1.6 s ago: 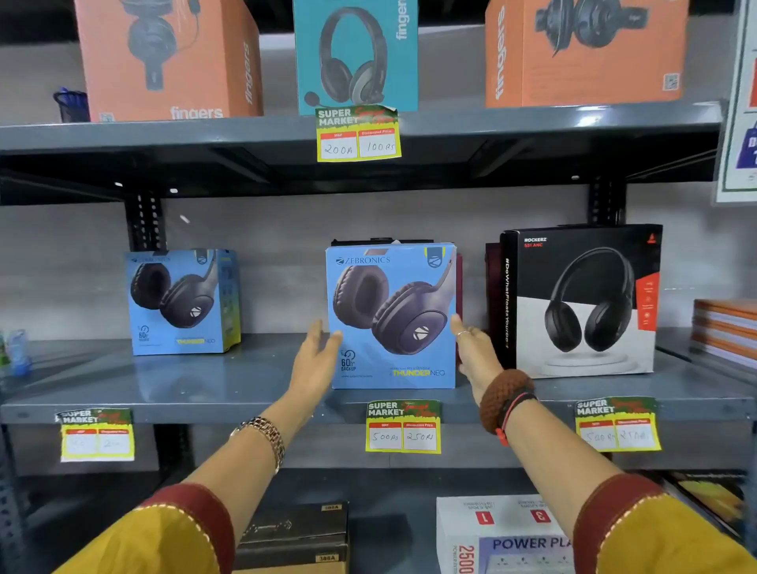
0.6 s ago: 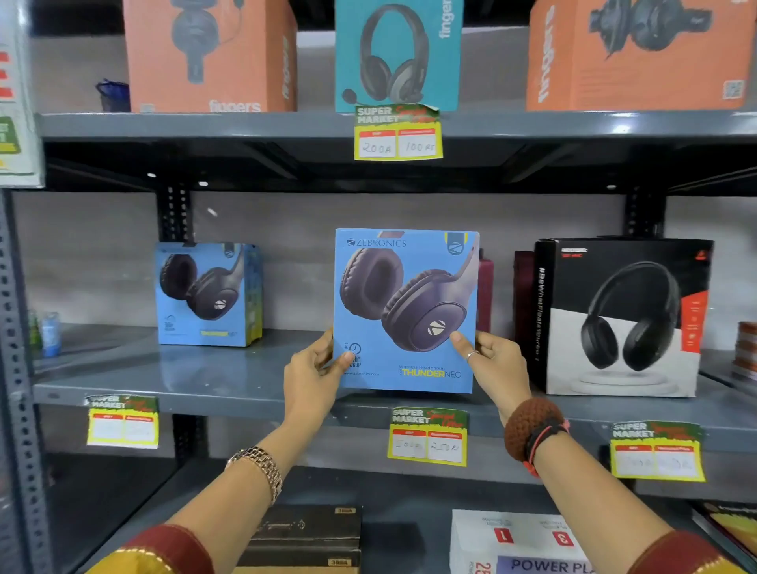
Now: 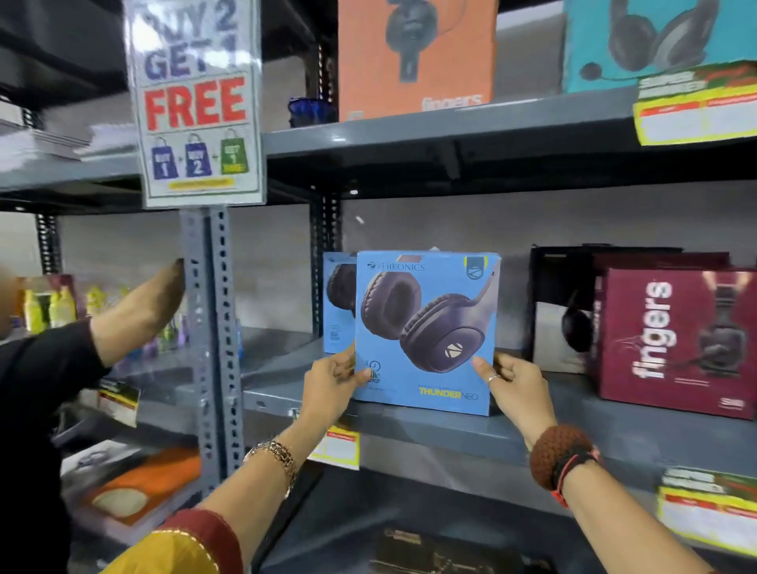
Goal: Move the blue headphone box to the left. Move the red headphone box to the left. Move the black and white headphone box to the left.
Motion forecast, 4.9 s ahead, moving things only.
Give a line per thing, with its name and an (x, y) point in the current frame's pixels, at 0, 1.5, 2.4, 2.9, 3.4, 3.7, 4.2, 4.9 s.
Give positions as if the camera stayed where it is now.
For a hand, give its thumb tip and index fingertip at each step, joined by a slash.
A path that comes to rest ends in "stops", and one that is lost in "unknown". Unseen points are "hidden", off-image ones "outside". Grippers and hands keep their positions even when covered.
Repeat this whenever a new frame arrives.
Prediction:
blue headphone box: (426, 331) (364, 317) stops
red headphone box: (678, 341) (678, 341) (669, 311) (633, 315) (501, 334) (496, 329) (487, 332) (487, 332)
left hand: (370, 374)/(362, 347) (559, 396)/(522, 362) (646, 364)/(605, 315) (591, 375)/(560, 324) (465, 389)/(435, 337) (465, 384)/(428, 336) (589, 421)/(557, 365) outside
right hand: (474, 358)/(477, 352) (747, 396)/outside outside (727, 368)/(730, 348) (572, 376)/(572, 365) (564, 374)/(564, 364) outside outside

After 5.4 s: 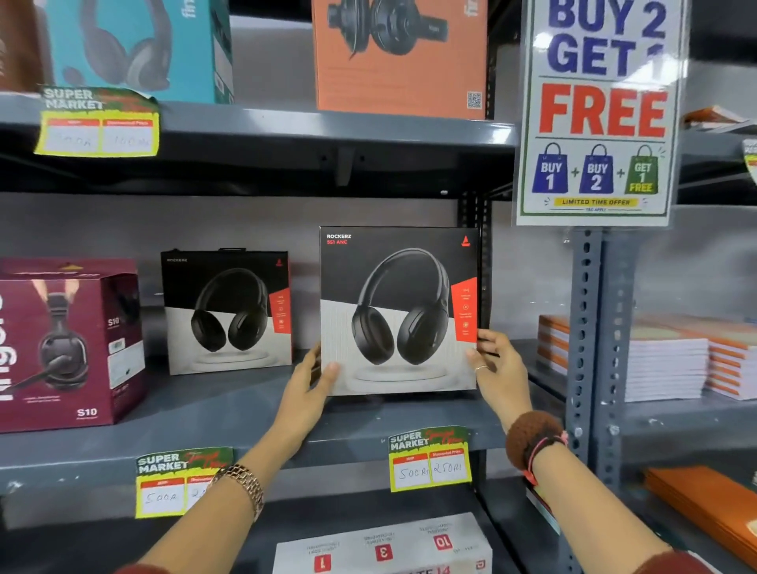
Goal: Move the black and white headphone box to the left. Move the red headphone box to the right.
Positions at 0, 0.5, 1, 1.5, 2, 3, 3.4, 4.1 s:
red headphone box: (62, 346) (62, 346) (62, 346) (62, 346) (62, 346) (65, 371) (320, 354) (420, 330)
black and white headphone box: (400, 310) (307, 315) (228, 332) (219, 331) (208, 331) stops
left hand: (337, 361)/(323, 338) (227, 373)/(226, 347) (154, 388)/(163, 375) (105, 399)/(107, 384) outside outside (257, 441)/(216, 401) (387, 382)/(362, 355)
right hand: (470, 351)/(472, 332) (373, 364)/(377, 345) (293, 386)/(304, 354) (295, 382)/(310, 346) (84, 380)/(87, 347) (95, 442)/(139, 390) (370, 421)/(395, 376) (464, 366)/(475, 348)

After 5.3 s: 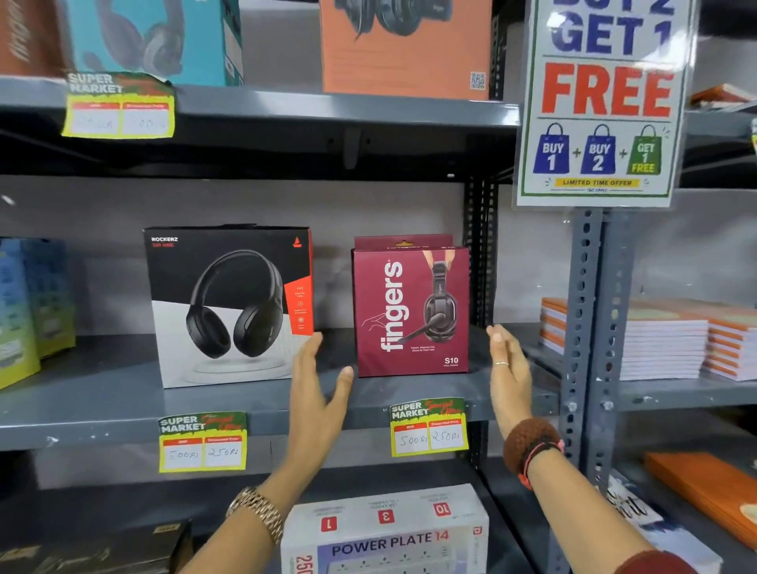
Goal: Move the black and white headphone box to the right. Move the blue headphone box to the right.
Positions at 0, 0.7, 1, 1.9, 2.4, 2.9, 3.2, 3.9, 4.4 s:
blue headphone box: (14, 315) (14, 315) (14, 315) (14, 315) (14, 315) (10, 320) (30, 320) (6, 315) outside
black and white headphone box: (231, 305) (231, 305) (213, 304) (208, 305) (221, 306) stops
left hand: (342, 366)/(316, 330) (138, 351)/(144, 339) (138, 345)/(166, 342) (102, 336)/(129, 338) outside outside outside outside outside
right hand: (492, 335)/(486, 322) (293, 322)/(318, 322) (287, 324)/(295, 324) (290, 331)/(294, 327) (244, 331)/(258, 323) outside outside/(3, 328) outside outside

